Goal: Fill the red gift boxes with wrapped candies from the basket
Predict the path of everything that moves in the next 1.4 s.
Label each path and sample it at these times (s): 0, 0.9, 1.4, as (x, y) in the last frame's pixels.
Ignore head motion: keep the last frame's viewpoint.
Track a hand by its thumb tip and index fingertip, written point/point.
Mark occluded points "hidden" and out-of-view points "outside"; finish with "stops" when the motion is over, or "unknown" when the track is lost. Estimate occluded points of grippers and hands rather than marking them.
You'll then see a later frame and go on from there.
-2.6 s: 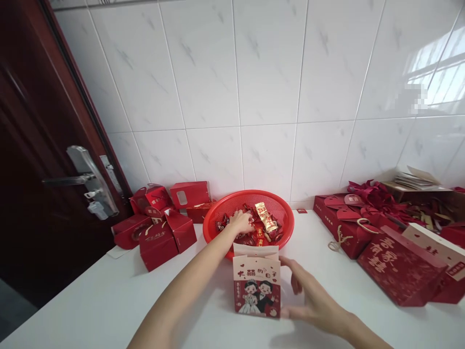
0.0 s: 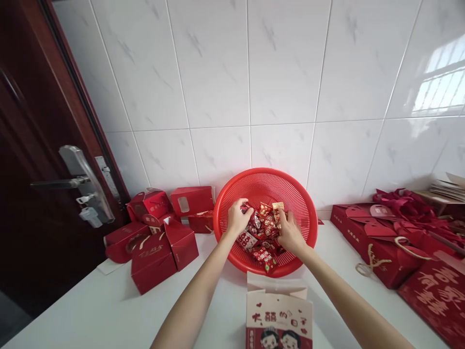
red plastic basket: (266, 222) (268, 233) (268, 231)
handful of red and gold wrapped candies: (263, 223) (271, 236) (270, 240)
left hand: (250, 208)/(250, 202) (266, 218)/(268, 215) (256, 235)/(261, 228)
right hand: (284, 237)/(278, 209) (279, 225)/(282, 229) (281, 223)/(283, 227)

